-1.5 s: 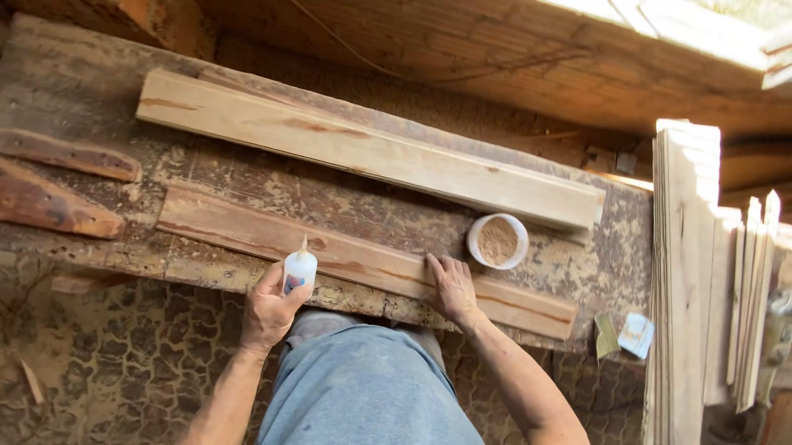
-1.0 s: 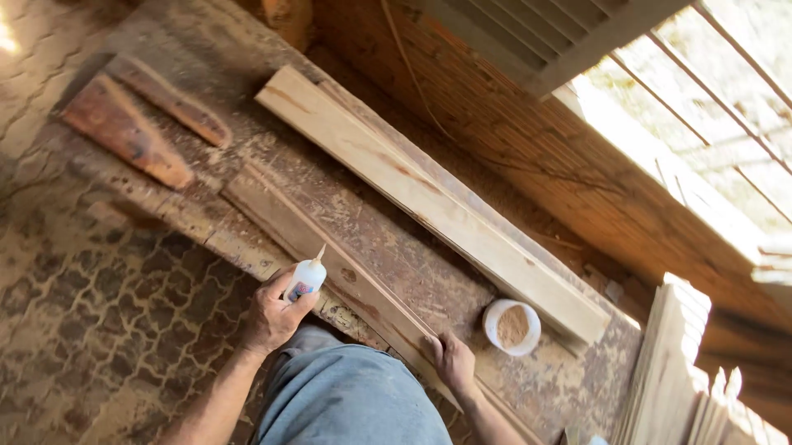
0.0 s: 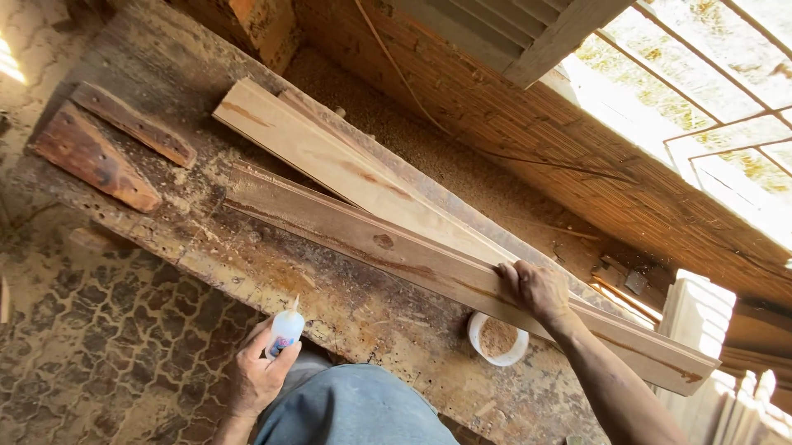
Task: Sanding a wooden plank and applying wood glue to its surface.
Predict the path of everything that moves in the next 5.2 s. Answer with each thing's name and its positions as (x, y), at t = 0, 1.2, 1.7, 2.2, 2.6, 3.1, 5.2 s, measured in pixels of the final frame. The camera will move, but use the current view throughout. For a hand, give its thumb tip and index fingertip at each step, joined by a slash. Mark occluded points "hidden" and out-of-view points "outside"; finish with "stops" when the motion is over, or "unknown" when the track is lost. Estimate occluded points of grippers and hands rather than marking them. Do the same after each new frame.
small white glue bottle with nozzle: (285, 331) (362, 329) (404, 393) outside outside outside (592, 395)
long plank with reddish streak and knot: (439, 269) (452, 235) stops
shorter pale plank with a crack: (650, 439) (650, 439) (650, 439) (650, 439) (650, 439) (650, 439) (432, 370)
left hand: (295, 342)/(286, 314) (353, 345)/(366, 320) (385, 401)/(406, 386) outside outside outside outside
right hand: (501, 266)/(518, 281) outside outside outside outside outside outside

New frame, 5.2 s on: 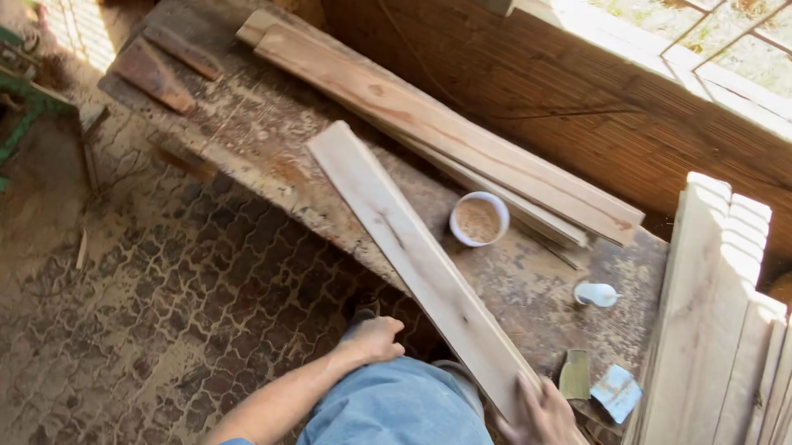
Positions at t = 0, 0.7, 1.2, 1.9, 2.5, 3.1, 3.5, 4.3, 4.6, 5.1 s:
small white glue bottle with nozzle: (595, 294) (595, 294) (595, 294) (453, 302) (276, 269) (274, 223) (256, 204) (217, 180) (244, 180) (248, 186)
shorter pale plank with a crack: (427, 274) (371, 221) (374, 226) (349, 212) stops
left hand: (402, 347)/(398, 332) (329, 329)/(325, 311) (453, 302)/(446, 286) (455, 308)/(455, 284) (271, 267)/(273, 251) (269, 217)/(268, 201) (256, 199)/(258, 182) (211, 173)/(214, 157) (246, 177)/(247, 158) (246, 178)/(247, 164)
right hand: (500, 416)/(522, 370) (399, 284)/(408, 257) (606, 308)/(626, 307) (478, 290)/(477, 286) (478, 218)/(480, 218) (358, 220)/(375, 201) (312, 226)/(345, 192) (310, 221)/(343, 192) (466, 217)/(472, 210) (464, 206)/(465, 208)

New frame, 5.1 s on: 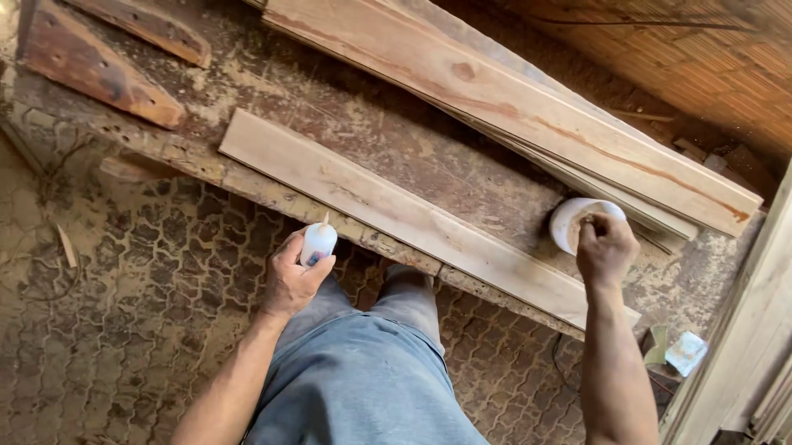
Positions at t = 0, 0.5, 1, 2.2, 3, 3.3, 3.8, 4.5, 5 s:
small white glue bottle with nozzle: (318, 244) (277, 160) (282, 151) (285, 163) (279, 167) (280, 158) (279, 175) (282, 217) (280, 213)
left hand: (330, 256)/(319, 230) (285, 172)/(278, 152) (285, 161)/(281, 143) (295, 177)/(289, 157) (290, 181)/(286, 166) (287, 171)/(284, 153) (284, 183)/(283, 167) (290, 226)/(283, 207) (288, 224)/(280, 198)
right hand: (571, 219)/(571, 219) (314, 218)/(358, 183) (345, 232)/(385, 197) (563, 234)/(566, 226) (379, 215)/(383, 207) (276, 204)/(309, 162) (378, 246)/(416, 208) (307, 222)/(335, 176) (329, 200)/(342, 175)

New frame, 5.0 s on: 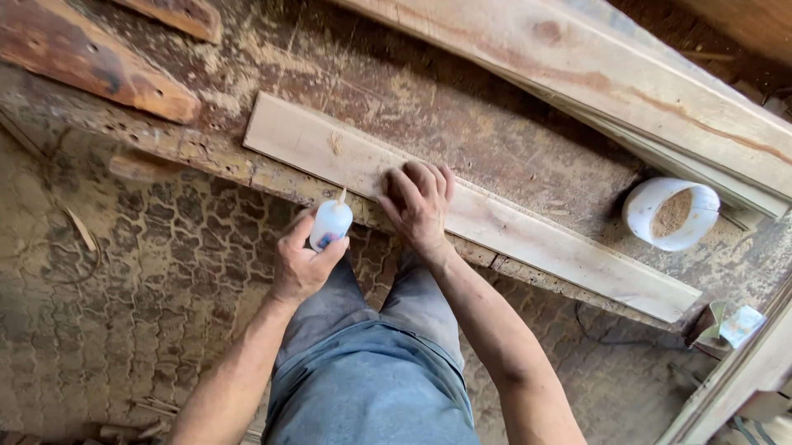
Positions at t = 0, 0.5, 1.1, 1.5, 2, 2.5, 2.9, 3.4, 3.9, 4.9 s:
small white glue bottle with nozzle: (330, 224) (313, 188) (309, 125) (309, 127) (308, 127) (318, 137) (356, 187) (338, 200) (337, 232) (348, 228)
left hand: (343, 239)/(331, 208) (328, 197)/(319, 174) (324, 129)/(301, 106) (327, 134)/(302, 108) (327, 134)/(305, 111) (337, 151)/(314, 126) (374, 192)/(358, 175) (353, 209)/(335, 190) (352, 244)/(334, 219) (361, 241)/(344, 214)
right hand: (380, 200)/(395, 171) (388, 177)/(403, 162) (399, 235)/(424, 182) (397, 236)/(398, 183) (406, 243)/(405, 196) (405, 241)/(402, 196) (403, 239)/(402, 191) (398, 234)/(394, 187) (384, 226)/(380, 180) (397, 239)/(394, 183)

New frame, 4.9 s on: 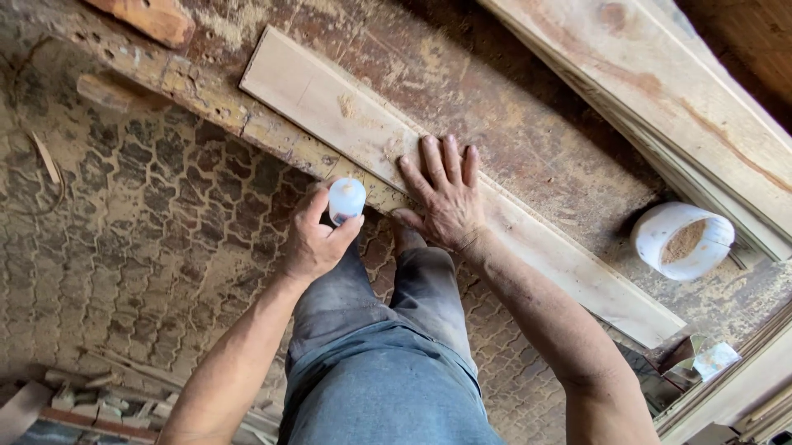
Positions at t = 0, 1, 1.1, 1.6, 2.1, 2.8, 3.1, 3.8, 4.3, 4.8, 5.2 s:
small white glue bottle with nozzle: (345, 200) (357, 201) (360, 203) (369, 209) (375, 211) (376, 211) (386, 220) (394, 228) (395, 226) (390, 224) (385, 221)
left hand: (358, 217)/(344, 183) (368, 216)/(349, 213) (373, 215)/(352, 216) (382, 214)/(366, 222) (385, 216)/(375, 222) (386, 216)/(375, 224) (398, 222)/(387, 227) (404, 232)/(391, 238) (403, 231)/(391, 237) (398, 228)/(387, 235) (393, 224)/(378, 233)
right hand: (395, 221)/(404, 159) (414, 249)/(428, 195) (457, 246)/(492, 200) (488, 256)/(536, 209) stops

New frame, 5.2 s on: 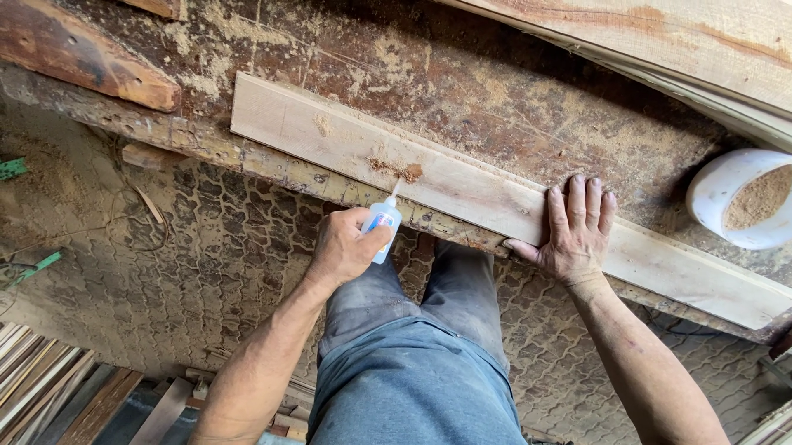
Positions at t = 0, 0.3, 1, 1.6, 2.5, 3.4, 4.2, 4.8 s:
small white glue bottle with nozzle: (381, 227) (369, 222) (360, 217) (363, 221) (334, 179) (275, 169) (404, 164) (319, 172)
folded olive-green sandpaper: (783, 345) (783, 345) (783, 345) (783, 345) (783, 345) (783, 345) (783, 345) (637, 260)
left hand: (387, 230)/(377, 240) (377, 224)/(372, 232) (366, 218)/(364, 228) (368, 221)/(364, 228) (347, 192)/(341, 168) (288, 184)/(278, 150) (409, 191)/(403, 177) (336, 177)/(321, 169)
right hand: (508, 244)/(556, 187) (508, 245)/(555, 187) (507, 245)/(556, 187) (506, 243)/(556, 202) (780, 193)/(778, 200) (394, 167)/(389, 155) (753, 338)/(788, 345) (651, 307)/(655, 271)

